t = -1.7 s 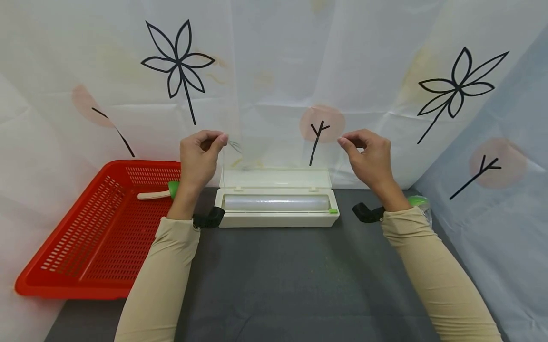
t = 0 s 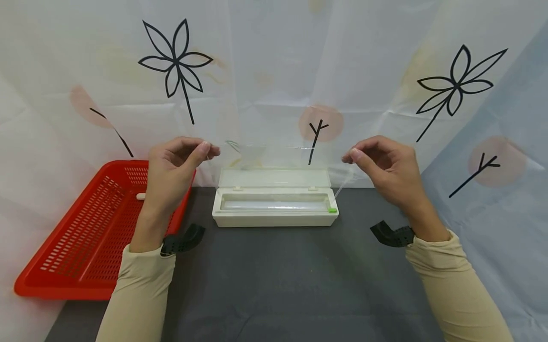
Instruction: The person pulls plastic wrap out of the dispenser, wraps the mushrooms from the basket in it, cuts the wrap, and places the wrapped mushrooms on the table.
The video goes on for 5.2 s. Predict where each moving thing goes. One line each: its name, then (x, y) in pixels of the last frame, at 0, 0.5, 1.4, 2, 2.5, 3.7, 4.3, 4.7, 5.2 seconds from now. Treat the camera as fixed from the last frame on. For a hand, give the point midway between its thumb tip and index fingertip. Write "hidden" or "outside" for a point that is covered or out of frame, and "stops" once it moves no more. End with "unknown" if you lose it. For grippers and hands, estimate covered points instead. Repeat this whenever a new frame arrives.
clear plastic wrap sheet: (280, 172) (277, 207) (279, 248) (278, 272) (278, 266) (274, 260) stops
left hand: (208, 147) (213, 193) (235, 256) (241, 282) (245, 271) (228, 248) (166, 233) (167, 231) (178, 220)
right hand: (352, 156) (344, 187) (322, 251) (316, 291) (310, 274) unknown

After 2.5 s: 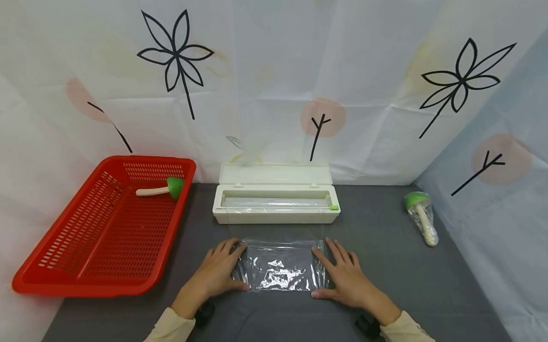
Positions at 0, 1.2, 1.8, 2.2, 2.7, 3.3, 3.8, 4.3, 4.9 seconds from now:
green-capped toy mushroom: (164, 190) (164, 190) (164, 190) (164, 190) (164, 190) (164, 190) (164, 190) (166, 189) (158, 203)
left hand: (245, 269) (229, 245) (166, 229) (167, 228) (178, 216) (154, 180) (150, 182) (155, 191) (152, 199)

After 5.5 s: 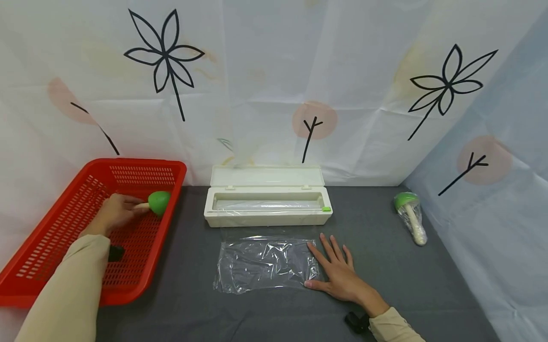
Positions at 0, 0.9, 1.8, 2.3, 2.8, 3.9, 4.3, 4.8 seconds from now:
green-capped toy mushroom: (150, 204) (151, 195) (176, 202) (239, 245) (279, 252) (280, 250) (276, 247) (276, 247)
left hand: (143, 206) (137, 203) (158, 213) (226, 254) (267, 258) (267, 254) (243, 265) (222, 299)

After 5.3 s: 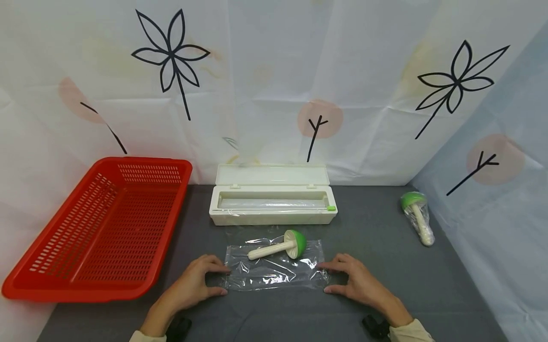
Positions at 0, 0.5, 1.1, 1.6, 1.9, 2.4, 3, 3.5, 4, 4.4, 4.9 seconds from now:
green-capped toy mushroom: (281, 247) (281, 247) (281, 240) (282, 235) (281, 236) (281, 242) (282, 244) (279, 243) (280, 245) (279, 241) (278, 236)
clear plastic wrap sheet: (276, 263) (276, 261) (273, 239) (272, 234) (271, 234) (272, 238) (271, 239) (270, 239) (272, 237) (272, 236) (273, 233)
left hand: (228, 286) (227, 284) (226, 236) (230, 225) (228, 226) (232, 230) (233, 231) (236, 235) (243, 237) (244, 232) (246, 231)
right hand: (320, 282) (320, 281) (319, 239) (315, 222) (313, 223) (313, 229) (311, 232) (308, 229) (301, 231) stops

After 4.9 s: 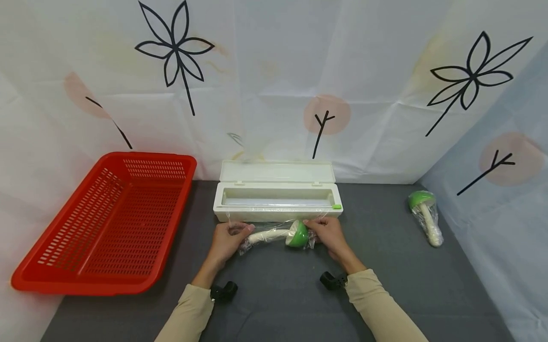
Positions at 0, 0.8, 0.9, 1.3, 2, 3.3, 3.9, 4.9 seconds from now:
green-capped toy mushroom: (282, 234) (280, 229) (281, 229) (282, 229) (282, 224) (284, 198) (286, 176) (292, 166)
clear plastic wrap sheet: (277, 231) (276, 228) (275, 228) (276, 228) (276, 222) (278, 198) (280, 180) (281, 173)
left hand: (250, 228) (252, 234) (253, 234) (253, 234) (251, 224) (245, 192) (242, 169) (239, 155)
right hand: (305, 225) (304, 220) (305, 220) (303, 232) (303, 223) (312, 198) (319, 175) (331, 162)

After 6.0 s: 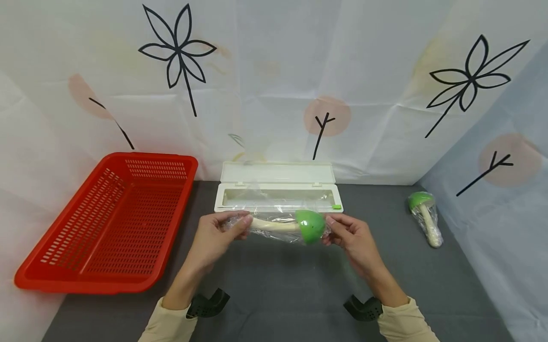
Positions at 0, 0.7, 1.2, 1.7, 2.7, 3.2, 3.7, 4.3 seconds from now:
green-capped toy mushroom: (289, 227) (289, 259) (288, 282) (289, 289) (291, 284) (291, 284) (293, 280) (285, 256)
clear plastic wrap sheet: (283, 217) (285, 242) (283, 258) (282, 260) (286, 259) (288, 258) (284, 252) (281, 241)
left hand: (249, 219) (254, 255) (241, 270) (240, 278) (246, 278) (251, 270) (267, 284) (257, 269)
right hand: (323, 220) (318, 259) (320, 281) (322, 280) (325, 279) (326, 277) (320, 273) (304, 257)

